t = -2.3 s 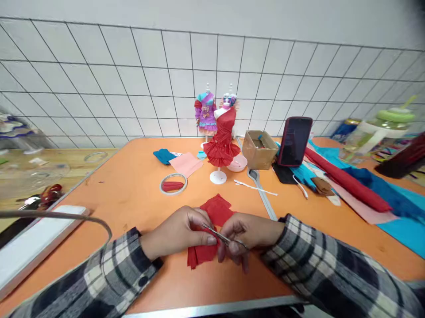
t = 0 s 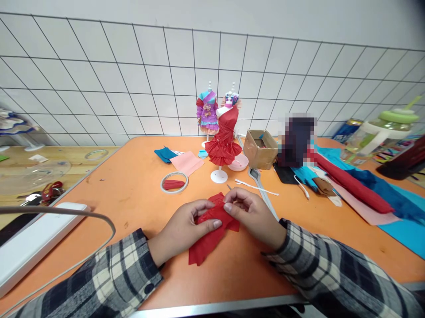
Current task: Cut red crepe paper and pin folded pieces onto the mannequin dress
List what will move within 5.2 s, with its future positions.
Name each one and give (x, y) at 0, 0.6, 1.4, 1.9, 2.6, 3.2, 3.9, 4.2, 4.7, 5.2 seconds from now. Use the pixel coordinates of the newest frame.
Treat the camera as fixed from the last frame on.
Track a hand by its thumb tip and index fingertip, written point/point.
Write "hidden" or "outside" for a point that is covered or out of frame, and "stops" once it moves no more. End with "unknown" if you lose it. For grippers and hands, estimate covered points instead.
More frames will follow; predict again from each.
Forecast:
small metal scissors: hidden hidden (236, 194) (236, 194) (236, 194) (236, 194) (236, 194) (236, 194) (245, 196) (245, 218)
red crepe paper strip: (208, 233) (216, 224) (221, 222) (214, 231) (211, 229) (217, 210) (212, 214) (195, 200) (196, 208) (195, 209)
left hand: (223, 222)/(219, 214) (222, 220)/(220, 219) (223, 227)/(224, 218) (205, 213)/(216, 210) (198, 209)/(216, 213) (213, 210)/(209, 204) (212, 205)/(210, 207) (197, 188)/(196, 189) (198, 194)/(198, 196) (199, 195)/(199, 194)
right hand: (223, 206)/(226, 207) (237, 191)/(236, 193) (240, 192)/(239, 194) (224, 263)/(216, 260) (217, 216)/(223, 222) (223, 203)/(223, 205) (222, 206)/(217, 209) (246, 197)/(243, 199) (253, 198)/(249, 202) (242, 240)/(236, 238)

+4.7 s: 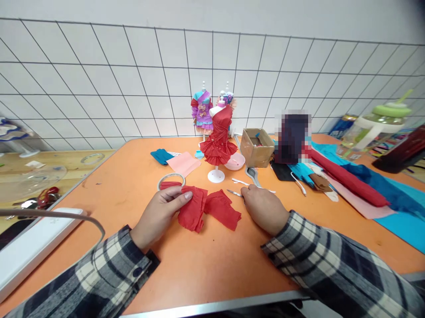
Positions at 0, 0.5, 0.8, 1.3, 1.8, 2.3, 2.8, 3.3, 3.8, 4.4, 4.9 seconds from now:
small metal scissors: (239, 195) (233, 218) (235, 218) (231, 216) (227, 228) (225, 230) (228, 232) (225, 229) stops
red crepe paper strip: (193, 208) (191, 210) (195, 214) (198, 219) (200, 225) (199, 227) (199, 234) (200, 229) (199, 233) stops
left hand: (194, 195)/(194, 197) (195, 196)/(195, 194) (199, 200)/(198, 200) (202, 204)/(203, 207) (206, 214)/(204, 214) (207, 215)/(204, 217) (214, 227)/(208, 233) (208, 214)/(205, 223) (211, 219)/(207, 227) (216, 225)/(211, 232) (210, 217)/(210, 224)
right hand: (250, 197)/(246, 200) (238, 239)/(233, 237) (234, 234)/(231, 241) (234, 226)/(224, 236) (228, 241)/(217, 243) (229, 245)/(218, 248) (232, 242)/(220, 254) (230, 242)/(220, 249) (230, 241)/(216, 250) stops

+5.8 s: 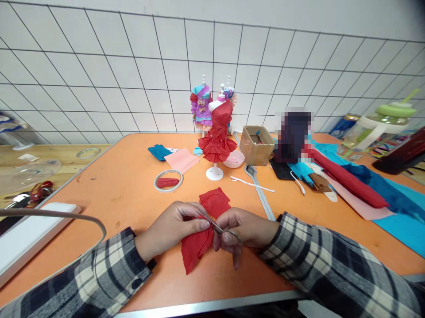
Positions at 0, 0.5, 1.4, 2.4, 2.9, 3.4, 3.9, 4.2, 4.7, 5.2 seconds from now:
small metal scissors: (220, 230) (219, 230) (243, 198) (243, 198) (243, 198) (243, 198) (243, 198) (243, 198) (243, 198) (243, 194)
red crepe paper strip: (197, 245) (197, 244) (193, 225) (213, 216) (205, 218) (197, 210) (202, 218) (205, 218) (189, 203) (188, 205)
left hand: (212, 225)/(211, 230) (213, 228)/(210, 231) (204, 199)/(201, 192) (217, 219)/(216, 221) (208, 208)/(208, 219) (200, 197)/(204, 204) (202, 199)/(206, 210) (211, 211)/(209, 190) (194, 193)/(196, 193) (195, 192)/(193, 193)
right hand: (224, 240)/(215, 250) (222, 240)/(215, 252) (240, 195)/(243, 187) (229, 186)/(230, 188) (232, 182)/(232, 185) (238, 184)/(237, 170) (221, 209)/(215, 207) (222, 203)/(218, 201) (245, 188)/(243, 189) (253, 198)/(251, 200)

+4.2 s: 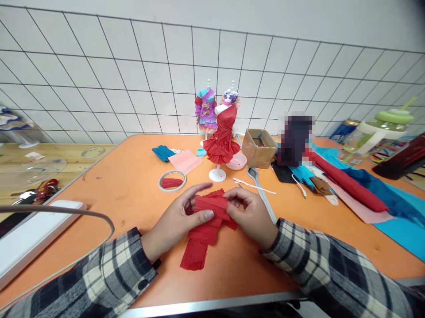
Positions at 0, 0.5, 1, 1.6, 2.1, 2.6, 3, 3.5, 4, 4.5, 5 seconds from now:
small metal scissors: (247, 198) (247, 198) (245, 195) (238, 220) (238, 217) (233, 224) (229, 228) (225, 232) (226, 231) (223, 211) (217, 203)
red crepe paper strip: (209, 217) (194, 203) (193, 204) (196, 211) (197, 213) (202, 223) (208, 211) (202, 224) (200, 227) (195, 219) (192, 215)
left hand: (215, 210)/(213, 190) (199, 193)/(200, 193) (200, 191)/(197, 193) (204, 197)/(204, 200) (205, 200)/(206, 205) (211, 208)/(209, 215) (208, 217)/(208, 187) (210, 221)/(210, 213) (210, 218)/(211, 217) (207, 203)/(207, 215) (203, 201)/(205, 204)
right hand: (225, 204)/(222, 201) (248, 190)/(246, 190) (255, 200)/(252, 202) (250, 237)/(230, 234) (247, 230)/(230, 231) (235, 240)/(225, 231) (237, 251)/(223, 238) (235, 257)/(220, 242) (233, 252)/(217, 241) (225, 221)/(214, 220) (224, 214)/(220, 221)

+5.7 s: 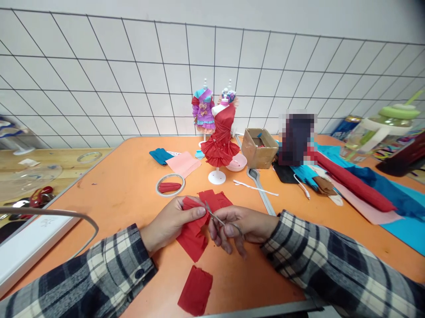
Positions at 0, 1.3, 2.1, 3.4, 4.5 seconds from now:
small metal scissors: (220, 222) (222, 223) (221, 220) (222, 230) (231, 223)
left hand: (209, 212)/(206, 223) (205, 211)/(203, 215) (204, 209)/(208, 204) (212, 224)/(213, 228) (212, 218)/(215, 221)
right hand: (225, 232)/(213, 238) (224, 233)/(217, 240) (224, 229)/(219, 231) (221, 242)/(218, 248) (240, 231)/(222, 230)

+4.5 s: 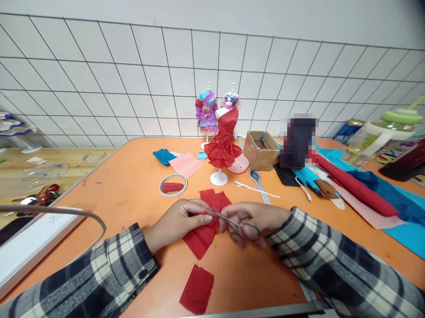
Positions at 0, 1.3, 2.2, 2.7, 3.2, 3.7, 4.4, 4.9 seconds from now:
small metal scissors: (232, 223) hidden hidden hidden (241, 200) stops
red crepe paper strip: (201, 234) (188, 223) (184, 214) (188, 216) (166, 183) (180, 191) (171, 186) (171, 186)
pile of red crepe paper pieces: (216, 202) (220, 208) (214, 206) (213, 201) (189, 192) (189, 193) (188, 183) (188, 183)
thin white tape roll: (173, 185) (173, 185) (174, 186) (177, 207) (158, 180) (173, 185) (171, 179) (171, 179)
folded red paper pieces: (173, 187) (173, 187) (174, 188) (176, 212) hidden hidden hidden hidden
left hand: (214, 217)/(216, 221) (198, 215)/(206, 212) (168, 194)/(173, 192) (180, 222)/(185, 220) (161, 186)/(164, 180) (170, 196)/(178, 193) (190, 214)/(208, 214) (214, 209)/(228, 209)
right hand: (242, 231)/(224, 230) (224, 200)/(225, 200) (224, 209)/(222, 210) (228, 204)/(222, 198) (196, 197)/(196, 197) (196, 194)/(197, 189) (268, 191)/(268, 193) (267, 181)/(264, 183)

